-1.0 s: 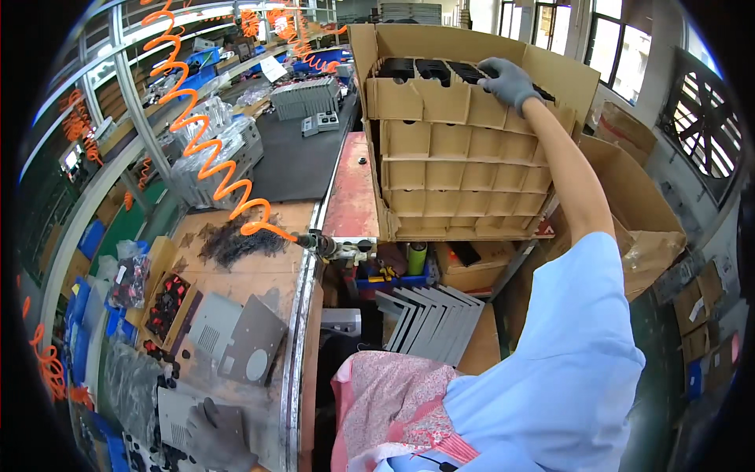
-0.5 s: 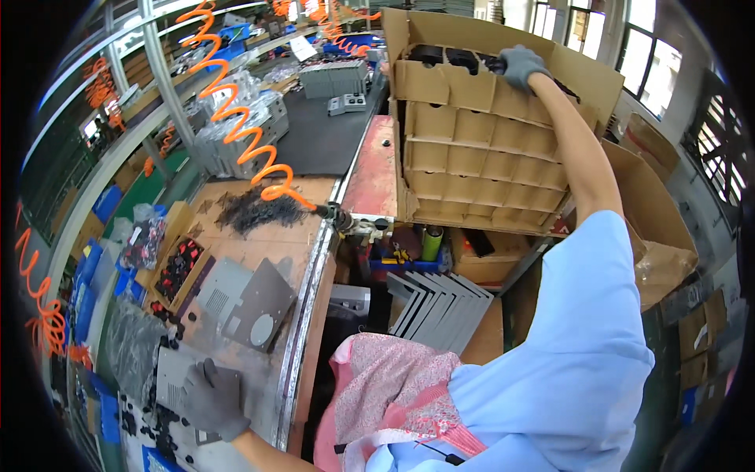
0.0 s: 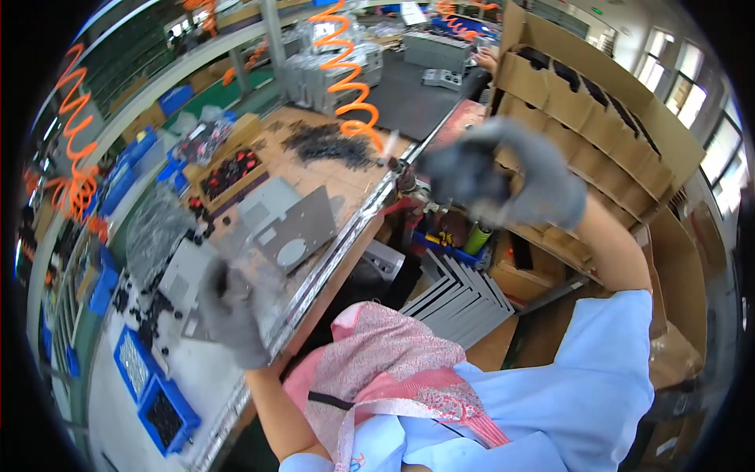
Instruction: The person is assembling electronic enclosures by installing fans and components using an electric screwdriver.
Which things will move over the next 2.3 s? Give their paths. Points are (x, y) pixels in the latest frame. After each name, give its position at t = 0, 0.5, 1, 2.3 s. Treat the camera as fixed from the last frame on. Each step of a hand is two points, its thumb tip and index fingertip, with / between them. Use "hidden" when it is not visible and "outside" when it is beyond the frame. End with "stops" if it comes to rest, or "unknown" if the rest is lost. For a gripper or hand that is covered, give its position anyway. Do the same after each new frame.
small black fan with red wire: (451, 172) (336, 306) (311, 290) (278, 316)
small black fan with red wire: (478, 177) (356, 285) (333, 262) (277, 256)
left hand: (241, 271)/(231, 258) (311, 295)/(347, 269) (300, 289)/(320, 267) (254, 320)/(277, 298)
right hand: (487, 211)/(474, 149) (365, 302)/(336, 258) (361, 263)/(335, 260) (276, 198)/(263, 199)

